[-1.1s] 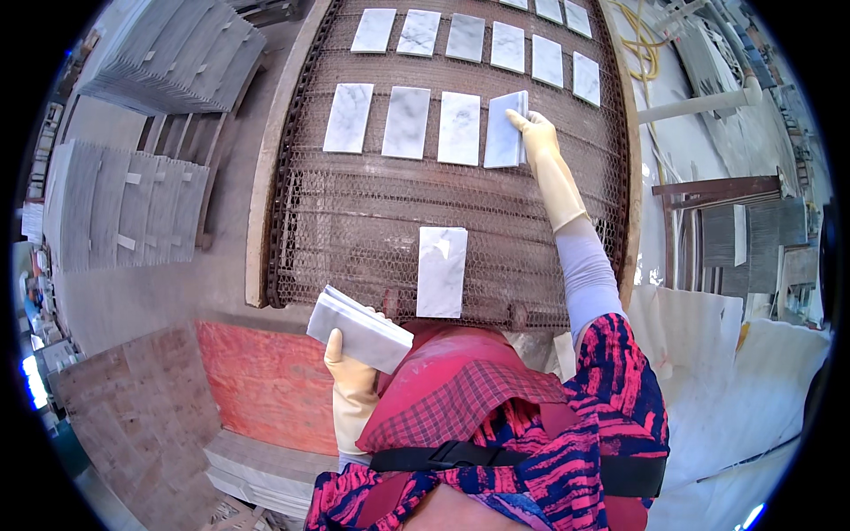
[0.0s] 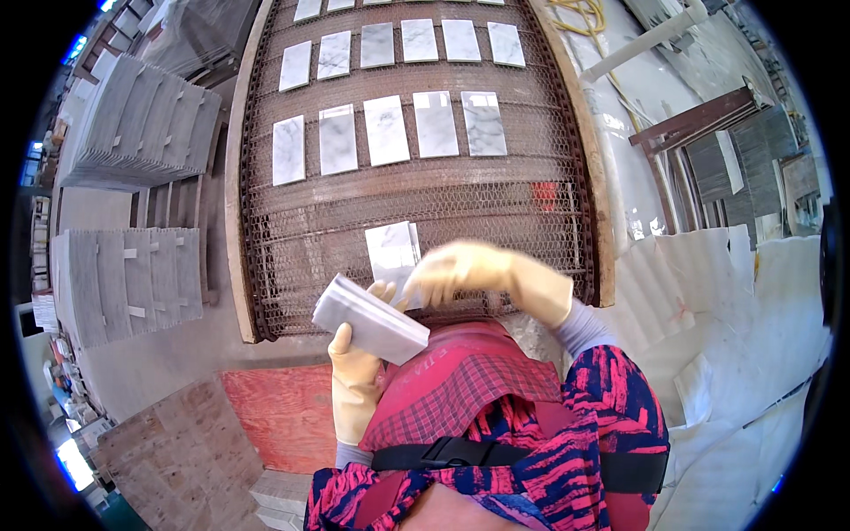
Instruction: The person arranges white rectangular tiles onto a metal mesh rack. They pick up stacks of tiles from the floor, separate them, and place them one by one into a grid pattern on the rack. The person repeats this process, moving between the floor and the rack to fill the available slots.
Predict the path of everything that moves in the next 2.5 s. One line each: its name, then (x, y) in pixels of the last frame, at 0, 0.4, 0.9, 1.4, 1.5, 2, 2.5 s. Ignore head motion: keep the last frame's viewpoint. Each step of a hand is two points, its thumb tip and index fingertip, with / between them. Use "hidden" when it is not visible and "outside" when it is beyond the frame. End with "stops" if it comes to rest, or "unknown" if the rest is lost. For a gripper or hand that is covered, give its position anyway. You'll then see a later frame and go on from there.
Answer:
white marble tile: hidden (436, 235) (525, 122) stops
small stack of white marble tiles: (372, 320) (407, 293) (388, 321) (401, 319) (395, 317) (296, 294) (300, 259)
left hand: (339, 327)/(373, 286) (375, 286)/(402, 264) (355, 319)/(379, 294) (366, 314)/(400, 290) (363, 305)/(393, 286) (271, 288)/(277, 277) (284, 240)/(277, 234)
right hand: (419, 272)/(417, 282) (458, 235)/(456, 239) (538, 114)/(543, 122) (420, 320)/(412, 324) (406, 319)/(398, 324) (342, 275)/(349, 276) (357, 273)/(360, 244)

